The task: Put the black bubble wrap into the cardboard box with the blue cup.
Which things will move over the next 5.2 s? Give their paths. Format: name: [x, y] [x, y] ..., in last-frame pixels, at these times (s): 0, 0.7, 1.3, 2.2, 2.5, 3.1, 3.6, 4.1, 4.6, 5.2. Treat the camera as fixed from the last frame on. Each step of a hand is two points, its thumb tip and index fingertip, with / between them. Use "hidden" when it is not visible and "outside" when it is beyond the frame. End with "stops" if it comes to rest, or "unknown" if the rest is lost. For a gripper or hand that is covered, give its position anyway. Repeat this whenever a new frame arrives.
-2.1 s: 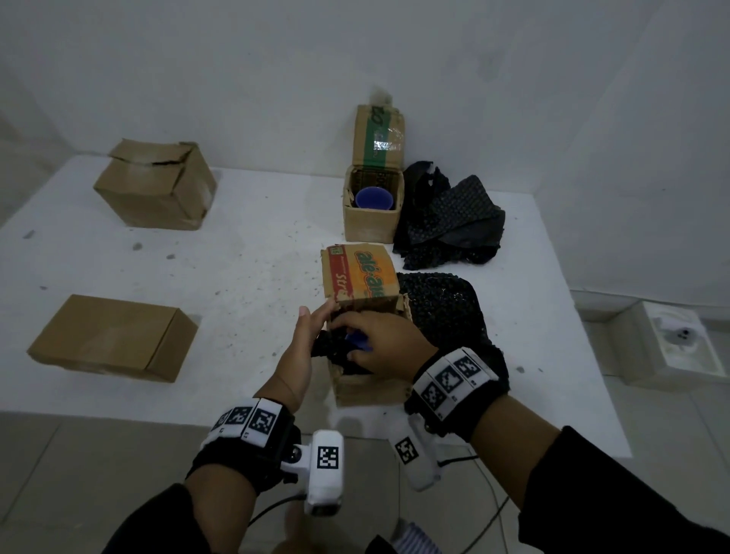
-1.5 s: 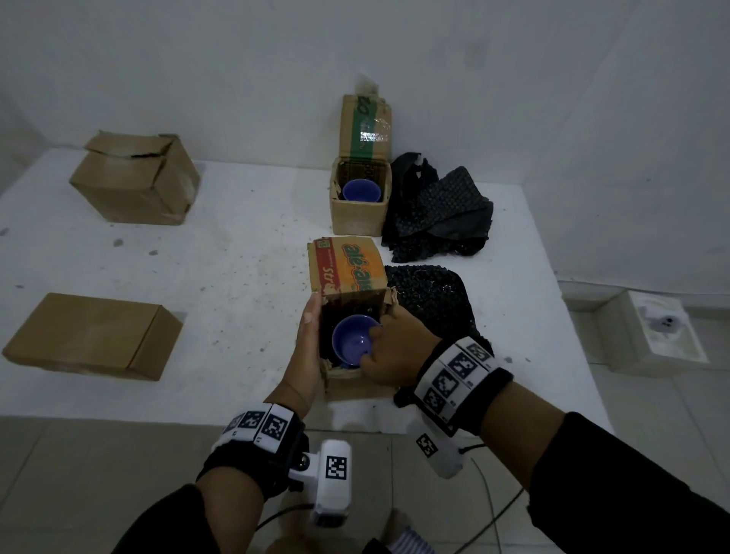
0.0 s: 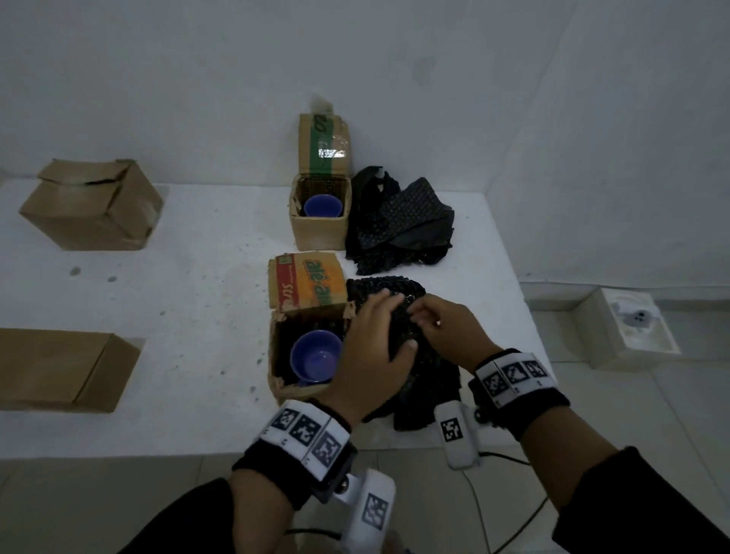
black bubble wrap piece: [401, 337] [407, 328] [419, 263] [315, 315] [305, 324] [290, 329] [296, 342] [304, 326] [307, 327] [296, 330]
left hand: [413, 336]/[402, 293] [419, 348]/[399, 302] [434, 296]/[415, 221] [292, 327]/[301, 316] [289, 331]/[290, 300] [259, 324]/[276, 304] [262, 318]/[275, 303] [263, 327]/[277, 305] [263, 315]/[276, 300] [261, 319]/[281, 306]
right hand: [423, 324]/[410, 312] [423, 337]/[418, 326] [434, 250]/[432, 236] [327, 354]/[341, 350] [297, 360]/[315, 324] [289, 340]/[306, 314] [295, 336]/[311, 340] [276, 354]/[295, 346] [287, 343]/[316, 322] [292, 356]/[303, 321]

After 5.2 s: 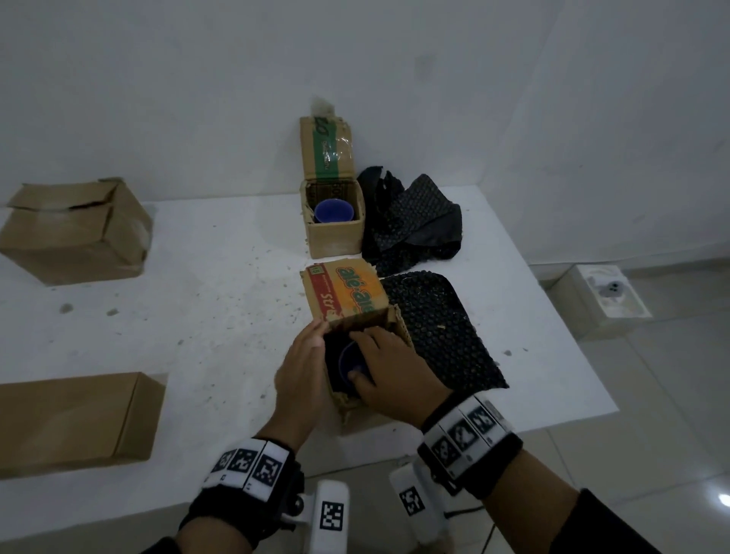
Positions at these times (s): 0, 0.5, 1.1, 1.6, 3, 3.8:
black bubble wrap piece: [346, 340] [365, 330] [365, 330] [365, 330] hidden hidden
black bubble wrap sheet: [445, 330] [452, 330] [448, 337] [473, 311] [374, 349] [358, 335]
left hand: [321, 334]/[328, 318] [481, 317]/[480, 295] [446, 349]/[422, 325] [454, 307]/[422, 283] [306, 338]/[318, 317] [316, 341]/[316, 321]
right hand: [351, 368]/[352, 330] [468, 332]/[471, 308] [470, 337]/[464, 336] [502, 296]/[489, 283] [349, 391]/[337, 343] [358, 381]/[339, 360]

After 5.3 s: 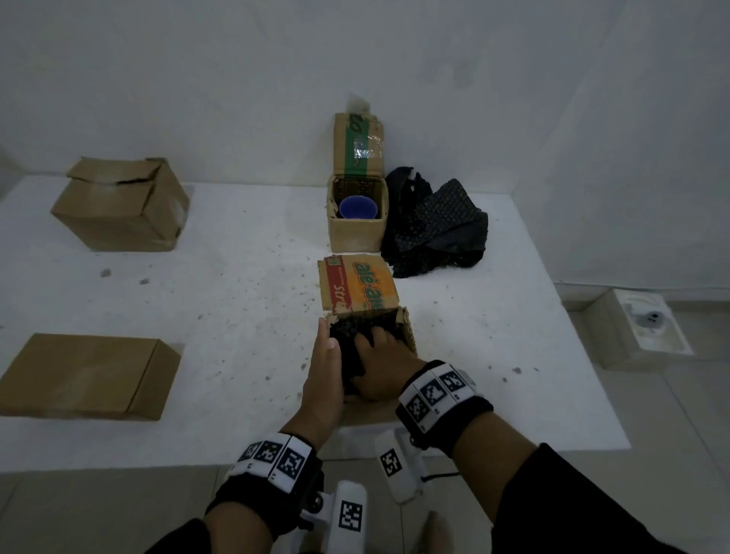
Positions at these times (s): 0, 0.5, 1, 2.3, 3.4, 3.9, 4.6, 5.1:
black bubble wrap sheet: [359, 343] [354, 340] [340, 346] [345, 365] [409, 346] [409, 346] hidden hidden
left hand: [336, 333]/[321, 310] [330, 337]/[322, 313] [333, 336]/[321, 310] [334, 338]/[322, 310] [308, 295]/[317, 286] [335, 315]/[360, 312] [355, 373]/[349, 331] [354, 367]/[322, 321]
right hand: [353, 380]/[358, 341] [343, 374]/[333, 337] [342, 356]/[355, 326] [375, 363]/[353, 336] [390, 305]/[388, 268] [413, 344]/[397, 318] [356, 403]/[378, 355] [357, 414]/[373, 349]

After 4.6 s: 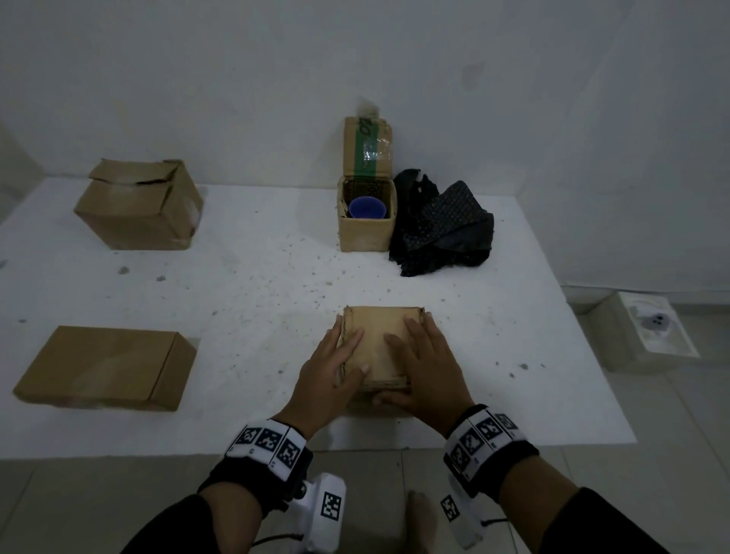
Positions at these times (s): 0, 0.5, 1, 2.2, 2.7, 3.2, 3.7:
gray-black bubble wrap piece: [454, 220] [454, 220] [454, 220] [455, 214] [478, 178] [479, 122] [374, 140]
left hand: [368, 364]/[361, 325] [366, 358]/[336, 313] [372, 356]/[346, 310] [450, 235]/[435, 192] [469, 182]/[467, 171] [445, 124]/[454, 112] [355, 139]/[368, 127]
right hand: [369, 393]/[389, 348] [369, 403]/[384, 342] [386, 407]/[384, 334] [449, 218]/[444, 209] [482, 166]/[484, 156] [503, 116]/[486, 105] [386, 130]/[378, 133]

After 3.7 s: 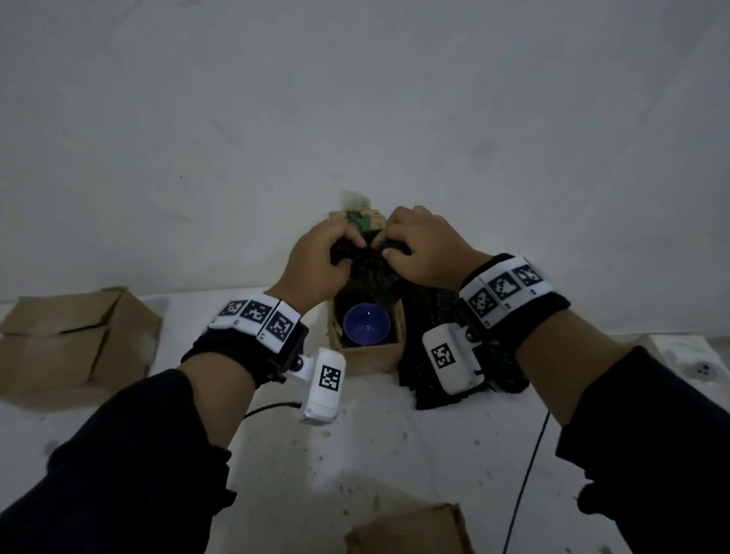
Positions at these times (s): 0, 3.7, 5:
gray-black bubble wrap piece: [370, 263] [357, 306] [365, 294]
black bubble wrap piece: [428, 320] [428, 320] [442, 332]
left hand: [345, 263]/[360, 246] [316, 295]/[327, 282] [442, 333]/[456, 310]
right hand: [386, 254]/[374, 249] [351, 313]/[364, 313] [470, 326]/[478, 331]

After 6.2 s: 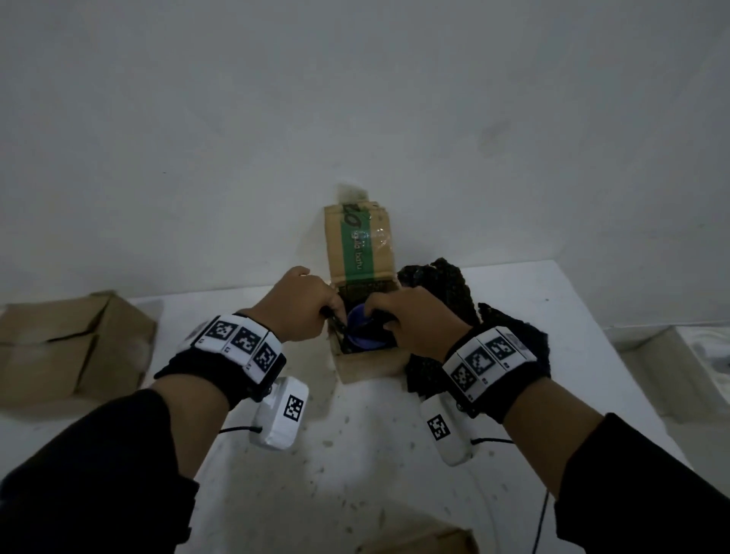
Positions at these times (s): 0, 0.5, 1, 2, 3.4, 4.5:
black bubble wrap piece: [359, 326] [352, 319] [337, 312] [346, 319] [351, 314] [349, 331]
black bubble wrap sheet: [519, 337] [519, 337] [519, 337] [519, 337] [519, 337] [492, 354]
left hand: [318, 310]/[348, 320] [343, 320]/[356, 323] [338, 328]/[309, 273] [319, 302]/[331, 286] [324, 303]/[329, 287] [485, 360]/[502, 329]
right hand: [389, 321]/[366, 310] [344, 338]/[352, 324] [348, 331]/[351, 314] [342, 341]/[350, 345] [368, 343]/[343, 306] [505, 367]/[511, 335]

